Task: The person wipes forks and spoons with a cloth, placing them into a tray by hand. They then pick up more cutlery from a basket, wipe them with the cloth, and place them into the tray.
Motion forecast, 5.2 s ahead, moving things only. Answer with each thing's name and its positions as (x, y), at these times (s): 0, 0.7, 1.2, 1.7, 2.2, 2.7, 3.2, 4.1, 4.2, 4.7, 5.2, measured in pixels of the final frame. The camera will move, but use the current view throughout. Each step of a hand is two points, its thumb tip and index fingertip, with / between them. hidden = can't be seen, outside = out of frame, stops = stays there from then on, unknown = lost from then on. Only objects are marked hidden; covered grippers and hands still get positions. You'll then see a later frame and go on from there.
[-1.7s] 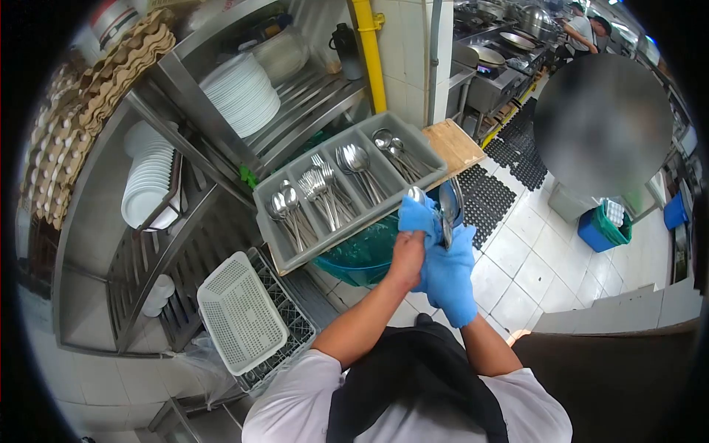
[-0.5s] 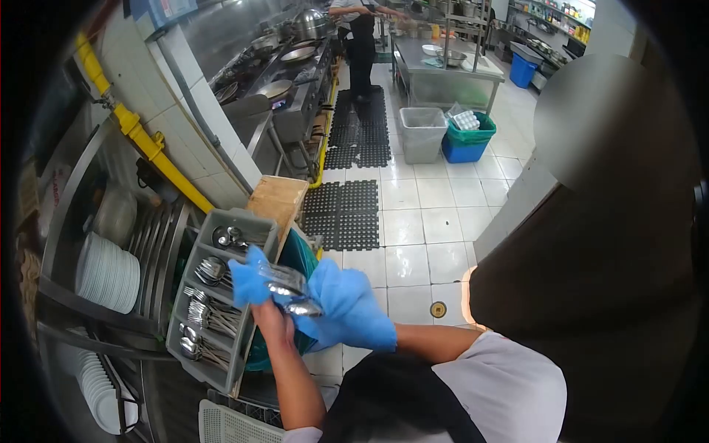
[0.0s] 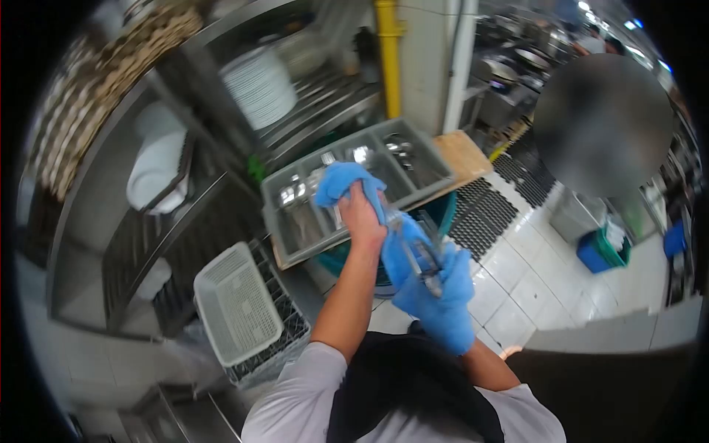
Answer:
blue cloth: (412, 260) (393, 278) (402, 285) (399, 288) (400, 291) (400, 289) (388, 280) (405, 293) (406, 294) (397, 306) (374, 304)
bunch of forks and spoons: (421, 261) (417, 242) (401, 256) (404, 256) (400, 249) (405, 248) (437, 235) (397, 245) (398, 248) (443, 246) (383, 271)
slender steel spoon: hidden hidden hidden hidden hidden hidden (396, 268) (375, 210) (379, 207) (315, 223) (280, 202)
left hand: (360, 183)/(368, 177) (365, 217)/(379, 216) (368, 226)/(374, 230) (370, 223)/(373, 217) (373, 241)/(389, 235) (380, 235)/(392, 232) (363, 250)/(367, 240) (386, 251)/(398, 253) (389, 247)/(401, 252) (332, 243)/(344, 253) (344, 252)/(362, 249)
right hand: (406, 283)/(435, 260) (401, 283)/(400, 278) (392, 285)/(400, 272) (388, 273)/(401, 260) (387, 274)/(397, 257) (388, 279)/(391, 275) (429, 266)/(437, 265) (392, 264)/(397, 260) (392, 264)/(395, 260) (417, 289)/(426, 283) (371, 313)/(373, 306)

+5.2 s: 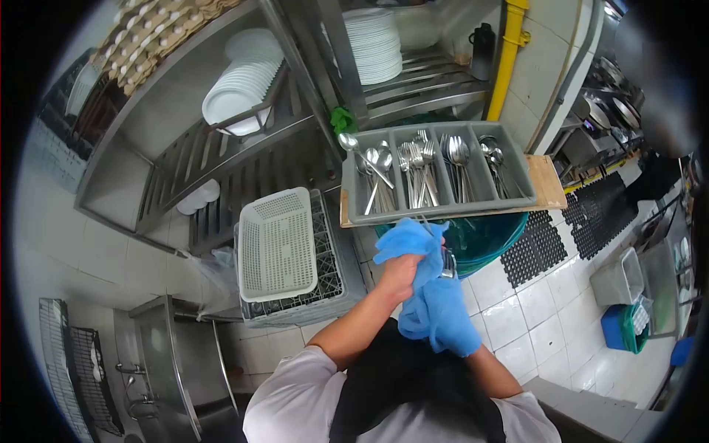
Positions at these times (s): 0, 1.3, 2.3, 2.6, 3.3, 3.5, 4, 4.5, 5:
blue cloth: (430, 292) (441, 277) (478, 280) (477, 292) (483, 294) (470, 275) (480, 306) (469, 304) (475, 292)
bunch of forks and spoons: (448, 264) (459, 287) (499, 257) (484, 266) (484, 271) (487, 263) (483, 261) (480, 266) hidden
steel fork: hidden hidden hidden hidden hidden (482, 254) (478, 238) (457, 217) hidden
left hand: (422, 233)/(439, 236) (427, 216)/(429, 209) (486, 224)/(495, 240) (477, 242)/(480, 245) (487, 223)/(486, 220) (450, 192)/(456, 192) (484, 254)/(486, 251) (456, 230)/(459, 234) (448, 234)/(473, 233)
right hand: (421, 300)/(425, 294) (441, 292)/(457, 278) (487, 267)/(484, 272) (478, 275)/(486, 261) (477, 270)/(495, 273) (483, 276)/(494, 283) (474, 289)/(491, 275) (463, 292)/(471, 278) (469, 272)/(469, 270)

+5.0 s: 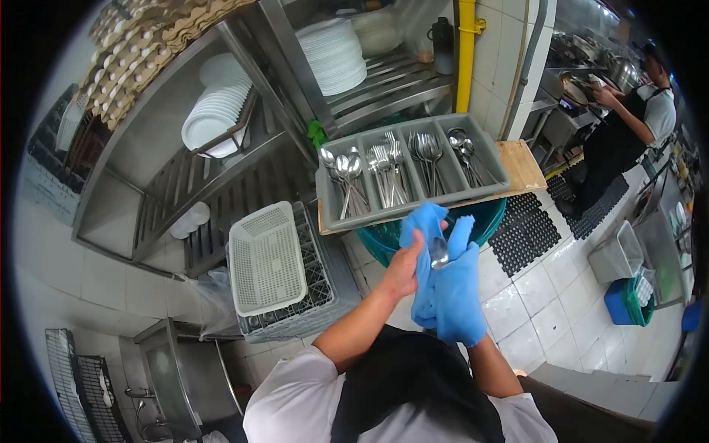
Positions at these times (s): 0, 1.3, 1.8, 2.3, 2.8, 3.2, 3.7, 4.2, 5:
blue cloth: (449, 282) (413, 260) (471, 297) (498, 325) (490, 312) (469, 281) (477, 289) (458, 289) (514, 297)
large steel spoon: (440, 255) hidden hidden hidden hidden hidden (462, 212) (416, 194) (426, 159)
left hand: (414, 229)/(442, 225) (394, 242)/(361, 203) (447, 242)/(450, 231) (462, 316)/(485, 307) (456, 287)/(475, 280) (472, 229)/(477, 225) (466, 227)/(475, 235) (420, 224)/(431, 228) (319, 160)/(302, 154)
right hand: (438, 263)/(439, 261) (396, 279)/(395, 269) (471, 290)/(473, 289) (482, 321)/(496, 326) (480, 312)/(491, 313) (449, 283)/(453, 281) (460, 282)/(463, 278) (458, 301)/(466, 285) (533, 271)/(534, 258)

